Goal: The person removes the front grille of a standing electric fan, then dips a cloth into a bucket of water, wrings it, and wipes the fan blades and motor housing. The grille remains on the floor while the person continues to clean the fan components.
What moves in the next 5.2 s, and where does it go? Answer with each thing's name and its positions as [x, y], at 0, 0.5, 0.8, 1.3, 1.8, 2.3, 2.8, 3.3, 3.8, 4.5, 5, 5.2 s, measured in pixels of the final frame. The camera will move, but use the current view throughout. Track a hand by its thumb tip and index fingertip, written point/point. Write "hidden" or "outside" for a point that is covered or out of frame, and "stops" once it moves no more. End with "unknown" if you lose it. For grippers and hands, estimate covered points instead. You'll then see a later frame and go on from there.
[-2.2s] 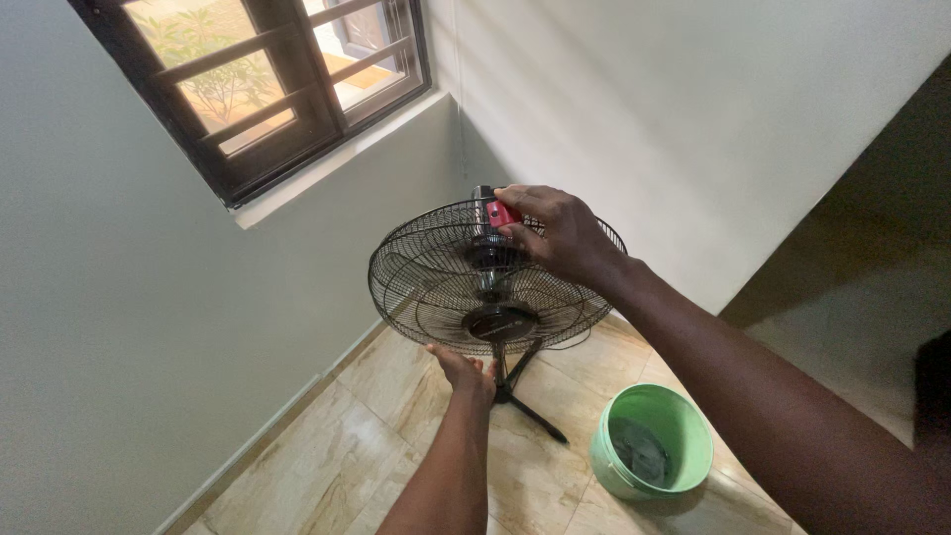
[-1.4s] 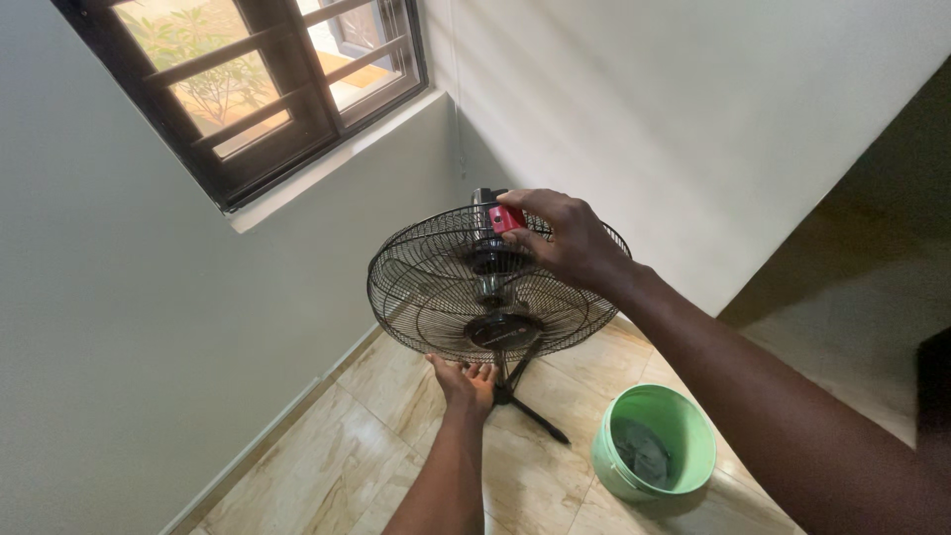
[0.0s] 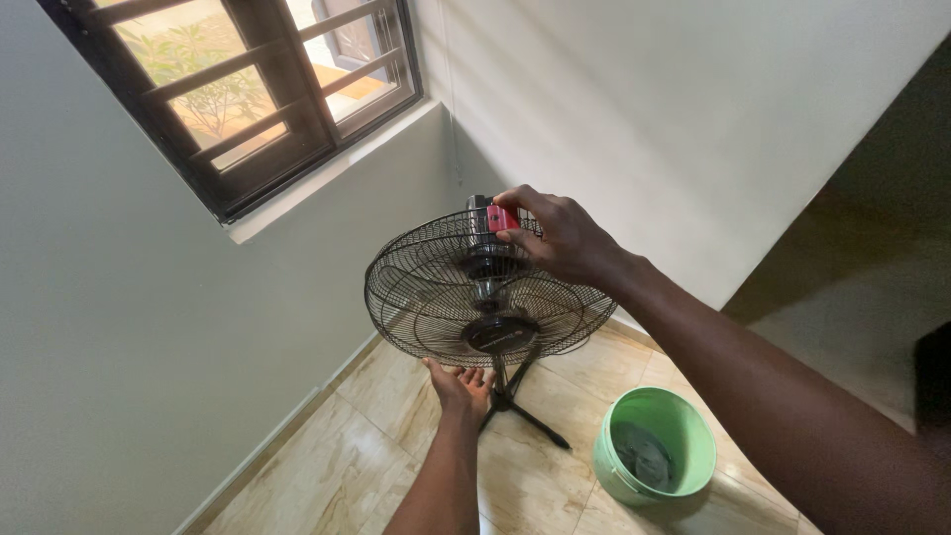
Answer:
black wire front fan grille with red clip: [498, 302] [499, 299] [500, 292] [502, 291] [470, 304] [412, 330] [343, 348] [312, 396] [296, 486] [343, 500] [391, 478] [397, 472]
left hand: [425, 359]/[461, 369] [419, 357]/[453, 365] [417, 353]/[455, 353] [419, 348]/[457, 349] [384, 374]/[425, 372] [337, 395]/[372, 394] [221, 361]/[256, 371] [221, 333]/[225, 358] [245, 441]/[254, 440] [366, 486]/[370, 488] [404, 495]/[410, 494] [408, 497]/[412, 498]
right hand: [501, 236]/[500, 204] [510, 242]/[504, 206] [511, 228]/[508, 193] [510, 227]/[507, 191] [465, 231]/[465, 196] [405, 270]/[401, 229] [336, 292]/[331, 254] [300, 365]/[294, 324] [307, 466]/[313, 433] [403, 495]/[397, 483] [434, 496]/[423, 493] [431, 502]/[427, 497]

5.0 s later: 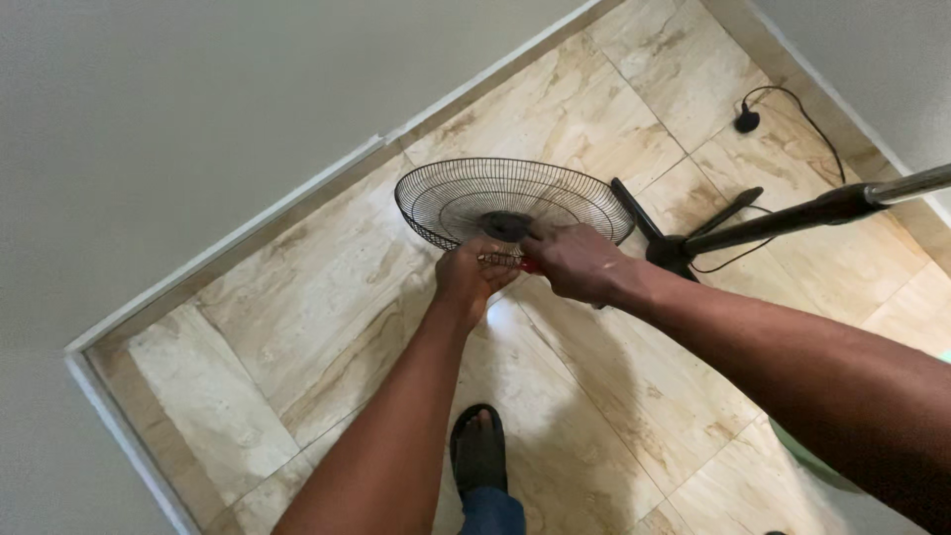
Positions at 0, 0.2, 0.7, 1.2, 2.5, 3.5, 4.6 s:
black wire front fan grille with red clip: [510, 214] [508, 205] [512, 174] [510, 171] [519, 177] [523, 187] [523, 187]
left hand: [488, 243]/[497, 244] [486, 245]/[492, 248] [503, 247]/[511, 249] [507, 253]/[515, 253] [516, 246]/[521, 256] [703, 267]/[705, 277] unknown
right hand: [547, 263]/[528, 252] [529, 266]/[523, 256] [528, 260]/[524, 250] [515, 265]/[521, 257] [548, 256]/[544, 233] [727, 282]/[712, 269] unknown

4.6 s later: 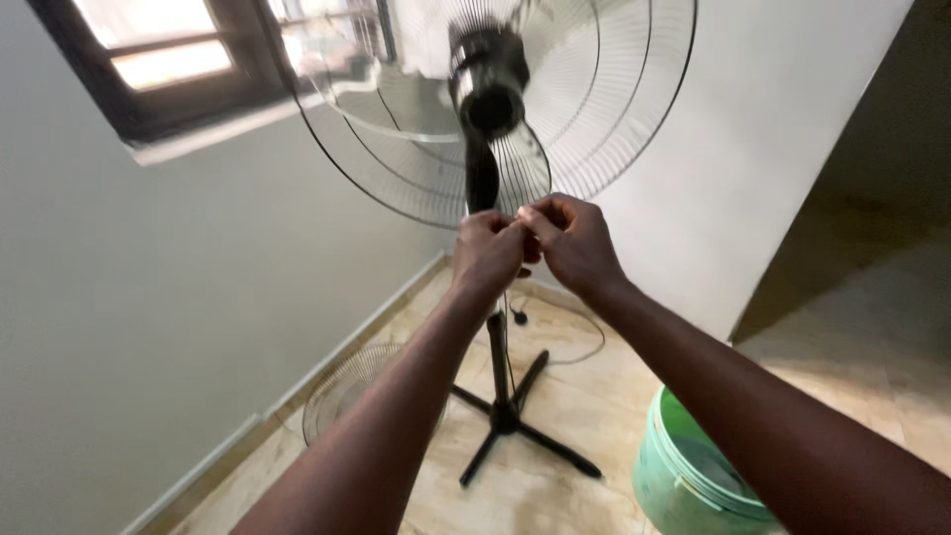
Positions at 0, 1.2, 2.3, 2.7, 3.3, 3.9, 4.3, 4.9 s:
grey cloth: hidden hidden [751, 494] [751, 494] [729, 522] [725, 526] [727, 516] [771, 439]
left hand: [523, 219]/[528, 235] [482, 150]/[484, 145] [735, 402]/[737, 401] [717, 464]/[716, 453] [720, 463]/[709, 453] [714, 462]/[706, 453] [717, 461]/[708, 451] [730, 477]/[725, 446]
right hand: [527, 210]/[523, 220] [574, 75]/[574, 98] [771, 383]/[776, 397] [733, 491]/[746, 501] [694, 528]/outside outside outside [754, 442]/[749, 432]

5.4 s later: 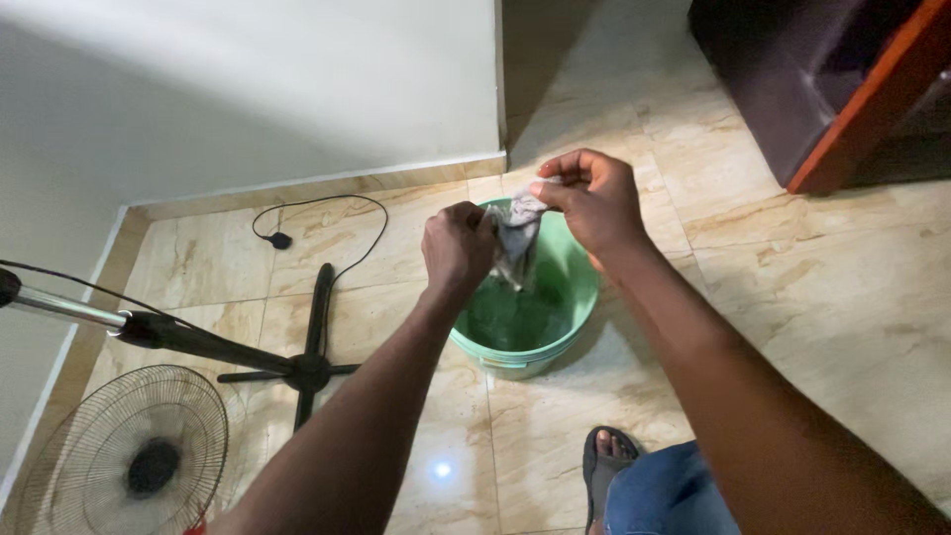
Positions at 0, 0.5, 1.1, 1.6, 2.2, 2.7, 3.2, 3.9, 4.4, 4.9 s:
grey cloth: [514, 238] [509, 262] [507, 226] [512, 220] [517, 239] [498, 235] [497, 243] [510, 258] [512, 250] [520, 243]
left hand: [491, 217]/[484, 218] [478, 165]/[476, 178] [420, 153]/[432, 156] [482, 234]/[508, 246] [482, 210]/[520, 226] [519, 265]/[514, 264] [508, 262]/[517, 267] [485, 280]/[482, 258] [495, 255]/[496, 231] [500, 251]/[502, 223]
right hand: [535, 188]/[541, 175] [522, 251]/[532, 206] [514, 239]/[511, 222] [526, 211]/[513, 191] [523, 226]/[519, 223] [538, 241]/[524, 207] [524, 260]/[520, 181] [509, 287]/[518, 257] [511, 288]/[524, 267] [516, 275]/[518, 261]

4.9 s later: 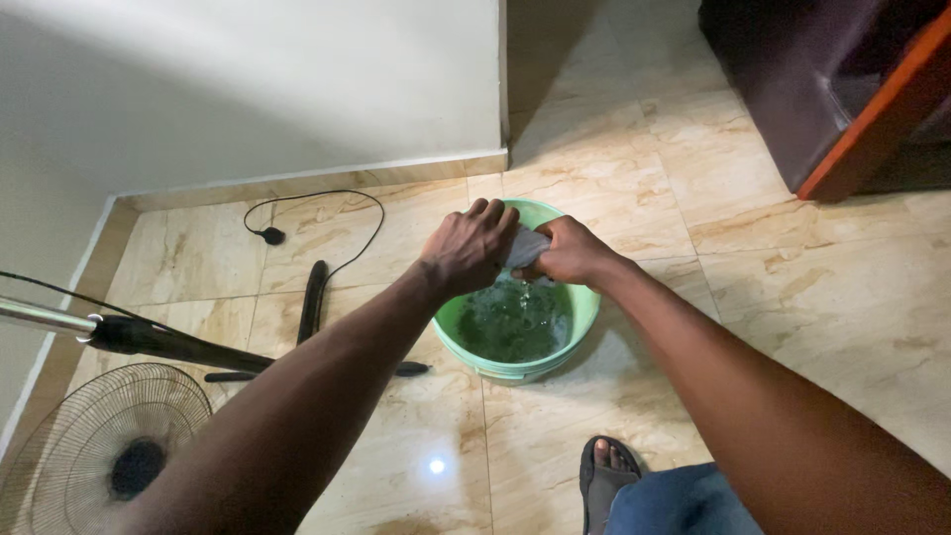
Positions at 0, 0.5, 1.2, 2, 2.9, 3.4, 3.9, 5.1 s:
grey cloth: [523, 247] [513, 230] [483, 263] [513, 245] [518, 227] [519, 214] [514, 223] [493, 200]
left hand: [501, 251]/[504, 222] [505, 263]/[495, 236] [510, 254]/[516, 271] [490, 253]/[489, 242] [499, 236]/[511, 187] [508, 225]/[511, 170] [505, 239]/[506, 178] [493, 199]/[495, 224]
right hand: [516, 276]/[519, 261] [518, 259]/[527, 219] [519, 262]/[490, 208] [517, 272]/[520, 243] [512, 259]/[512, 244] [510, 252]/[508, 234] [501, 258]/[501, 236] [519, 189]/[522, 184]

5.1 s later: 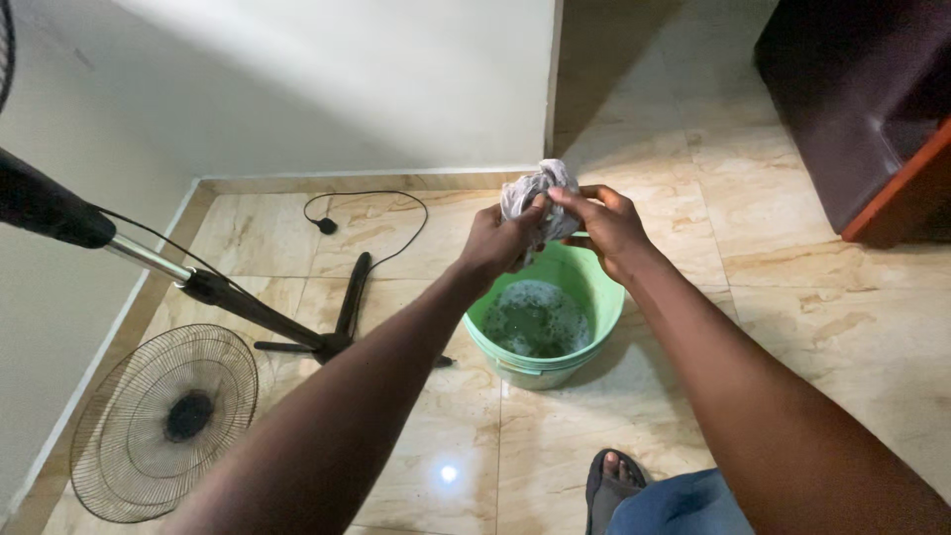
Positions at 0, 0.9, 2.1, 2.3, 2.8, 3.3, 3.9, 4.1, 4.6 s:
grey cloth: [539, 205] [365, 281] [126, 279] [136, 238] [216, 229] [291, 276] [285, 290] [291, 287] [299, 293]
left hand: [540, 203]/[538, 227] [350, 313]/[329, 300] [39, 203]/[60, 186] [112, 200]/[118, 171] [210, 264]/[217, 247] [220, 211]/[231, 216] [239, 213]/[266, 235] [244, 218]/[274, 235] [256, 214]/[288, 230]
right hand: [565, 198]/[569, 195] [416, 252]/[398, 241] [79, 297]/[13, 179] [112, 287]/outside [170, 177]/[172, 102] [270, 234]/[281, 208] [248, 232]/[254, 200] [253, 229]/[263, 198] [264, 228]/[271, 204]

